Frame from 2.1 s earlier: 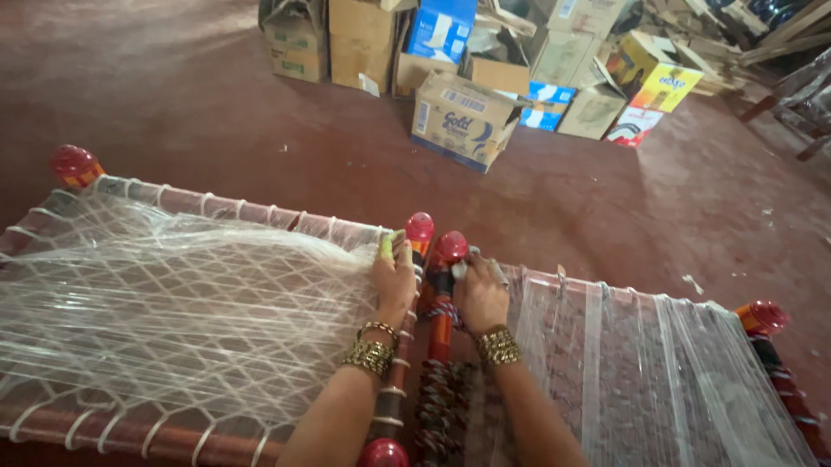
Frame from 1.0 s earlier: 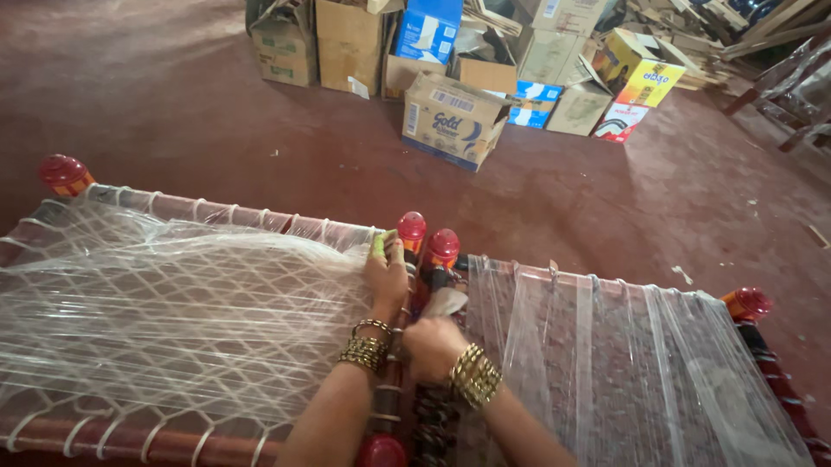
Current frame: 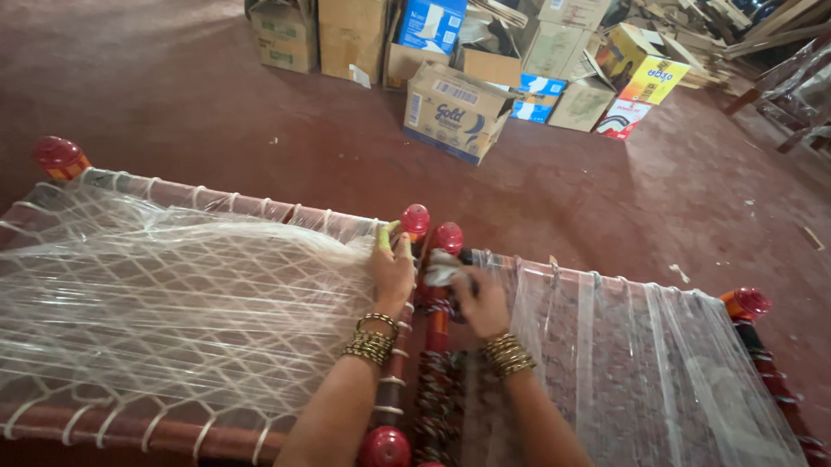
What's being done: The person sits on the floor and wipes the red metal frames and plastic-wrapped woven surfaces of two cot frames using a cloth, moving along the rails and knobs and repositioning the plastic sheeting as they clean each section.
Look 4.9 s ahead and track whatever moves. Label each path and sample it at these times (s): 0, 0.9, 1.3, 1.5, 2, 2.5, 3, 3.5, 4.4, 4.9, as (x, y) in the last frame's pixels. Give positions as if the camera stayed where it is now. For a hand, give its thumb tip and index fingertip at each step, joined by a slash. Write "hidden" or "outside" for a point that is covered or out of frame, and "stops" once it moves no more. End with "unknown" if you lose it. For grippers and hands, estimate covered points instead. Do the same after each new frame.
grey wiping cloth: (444, 267) (455, 227) (461, 260) (460, 275) (503, 267) (474, 384) (517, 292) (522, 325) (522, 275) (518, 429)
left hand: (405, 235)/(401, 224) (407, 237)/(404, 227) (404, 238)/(401, 228) (403, 237)/(400, 227) (405, 238)/(402, 228) (406, 235)/(402, 224) (437, 257)/(421, 223) (443, 264)/(433, 227) (455, 298)/(454, 250) (452, 290)/(454, 249)
right hand: (457, 276)/(459, 265) (465, 220)/(461, 223) (439, 293)/(459, 257) (494, 277)/(487, 263) (474, 287)/(501, 257) (462, 435)/(473, 381) (502, 318)/(513, 276) (515, 360)/(519, 314) (508, 294)/(522, 259) (540, 448)/(529, 408)

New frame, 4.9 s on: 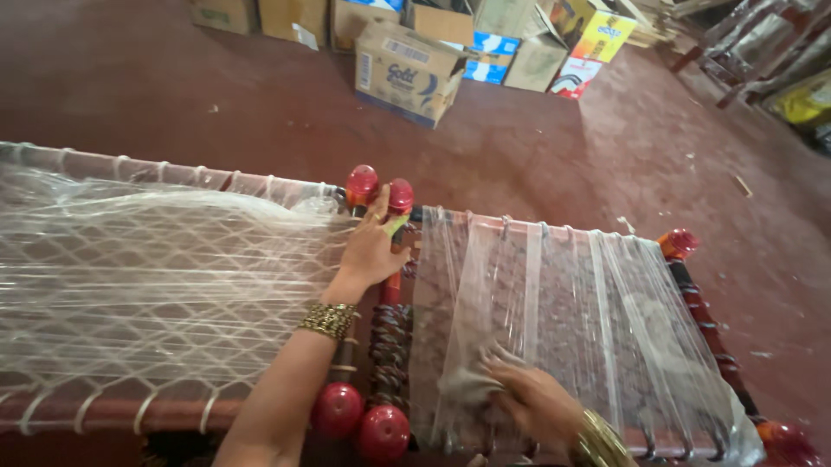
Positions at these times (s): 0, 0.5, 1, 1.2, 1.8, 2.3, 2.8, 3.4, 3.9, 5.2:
grey wiping cloth: (478, 377) (534, 293) (509, 216) (480, 219) (400, 169) (412, 191) (426, 231) (379, 421) (371, 432) (403, 419)
left hand: (408, 252)/(408, 211) (409, 259)/(406, 216) (407, 258)/(404, 217) (405, 253)/(402, 215) (392, 243)/(372, 195) (383, 223)/(375, 193) (382, 254)/(377, 227) (394, 281)/(382, 245) (375, 337)/(380, 307) (372, 367)/(374, 342)
right hand: (498, 392)/(488, 357) (529, 312)/(520, 271) (497, 227)/(509, 228) (436, 234)/(443, 210) (423, 177)/(411, 169) (413, 203)/(420, 186) (433, 234)/(437, 224) (371, 442)/(354, 421) (363, 434)/(374, 399) (414, 421)/(400, 408)

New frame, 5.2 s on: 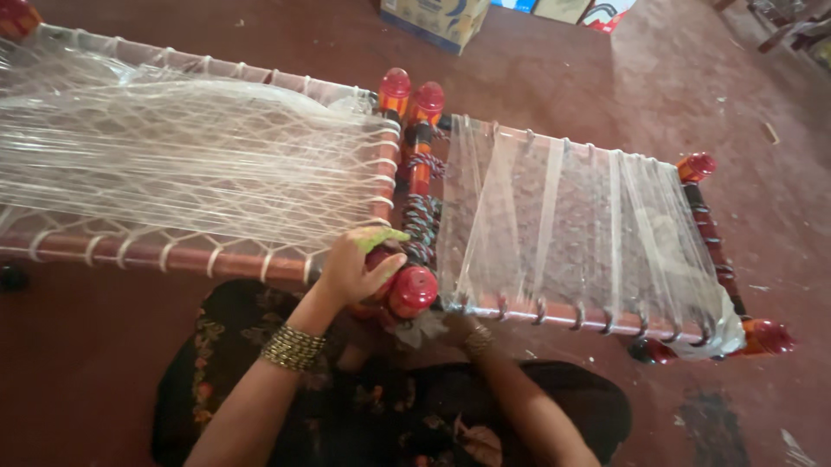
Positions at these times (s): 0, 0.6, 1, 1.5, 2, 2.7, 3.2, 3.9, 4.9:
grey wiping cloth: (419, 330) (421, 326) (422, 324) (423, 319) (501, 271) (467, 219) (469, 210) (499, 151) (457, 146)
left hand: (402, 257)/(403, 238) (463, 281)/(455, 261) (467, 276)/(456, 261) (474, 287)/(460, 253) (476, 293)/(460, 255) (477, 287)/(458, 236) (472, 311)/(462, 261) (472, 307)/(453, 287) (470, 316)/(447, 303)
right hand: (429, 331)/(417, 320) (409, 340)/(396, 323) (415, 359)/(400, 342) (429, 324)/(437, 284) (503, 293)/(512, 259) (451, 267)/(440, 223) (460, 233)/(459, 197) (474, 170)/(487, 135) (442, 171)/(456, 128)

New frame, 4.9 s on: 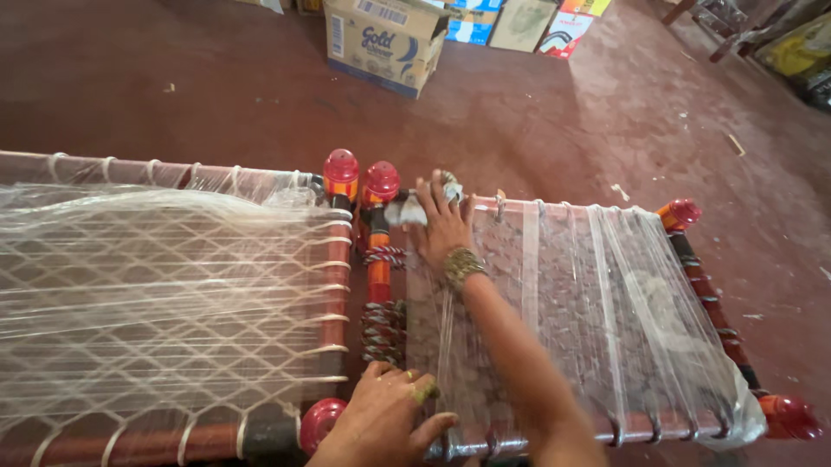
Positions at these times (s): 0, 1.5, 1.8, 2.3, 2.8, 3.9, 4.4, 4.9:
grey wiping cloth: (421, 204) (420, 198) (414, 214) (403, 202) (400, 164) (337, 197) (372, 208) (356, 204)
left hand: (451, 421)/(424, 402) (403, 216)/(366, 187) (331, 199)/(351, 178) (347, 200)/(360, 180) (354, 199)/(359, 183) (322, 184)/(279, 160) (379, 182)/(365, 173) (326, 127)/(329, 146)
right hand: (408, 232)/(418, 185) (413, 219)/(424, 174) (406, 251)/(398, 211) (411, 225)/(410, 180) (400, 161)/(399, 168) (403, 178)/(415, 154) (401, 188)/(403, 181) (402, 187)/(402, 187)

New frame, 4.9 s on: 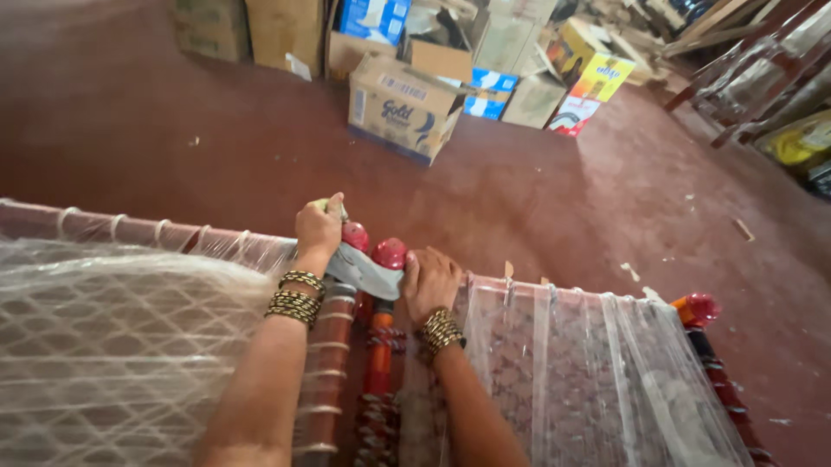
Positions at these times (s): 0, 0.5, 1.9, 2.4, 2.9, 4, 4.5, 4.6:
grey wiping cloth: (362, 270) (374, 274) (360, 313) (383, 308) (380, 327) (414, 242) (418, 303) (401, 289)
left hand: (340, 192)/(341, 209) (333, 272)/(336, 260) (348, 337)/(357, 328) (370, 309)/(372, 303) (364, 333)/(355, 283) (376, 326)/(357, 286) (365, 318)/(352, 280) (364, 317)/(351, 279)
right hand: (410, 257)/(410, 256) (412, 250)/(415, 249) (392, 297)/(407, 261) (400, 303)/(389, 276) (376, 341)/(369, 320) (426, 225)/(413, 218) (410, 292)/(409, 280) (392, 304)/(398, 277)

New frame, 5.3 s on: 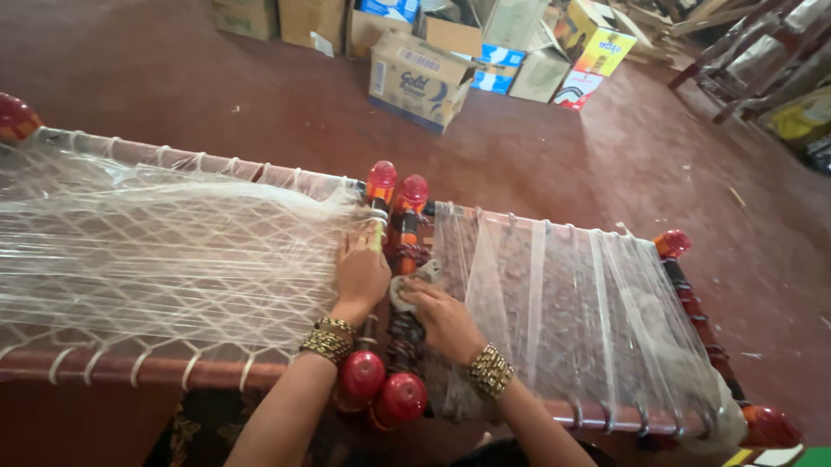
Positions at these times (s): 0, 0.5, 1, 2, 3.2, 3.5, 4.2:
grey wiping cloth: (412, 288) (406, 269) (424, 348) (376, 379) (380, 383) (383, 383) (372, 385)
left hand: (379, 251)/(376, 222) (384, 249)/(377, 221) (386, 321)/(382, 293) (370, 361)/(364, 325) (424, 377)/(419, 369) (406, 360)/(406, 355) (399, 356)/(395, 347)
right hand: (420, 308)/(404, 289) (390, 301)/(391, 284) (434, 381)/(423, 354) (385, 370)/(391, 375) (406, 359)/(400, 375) (401, 358)/(401, 372) (390, 391)/(393, 381)

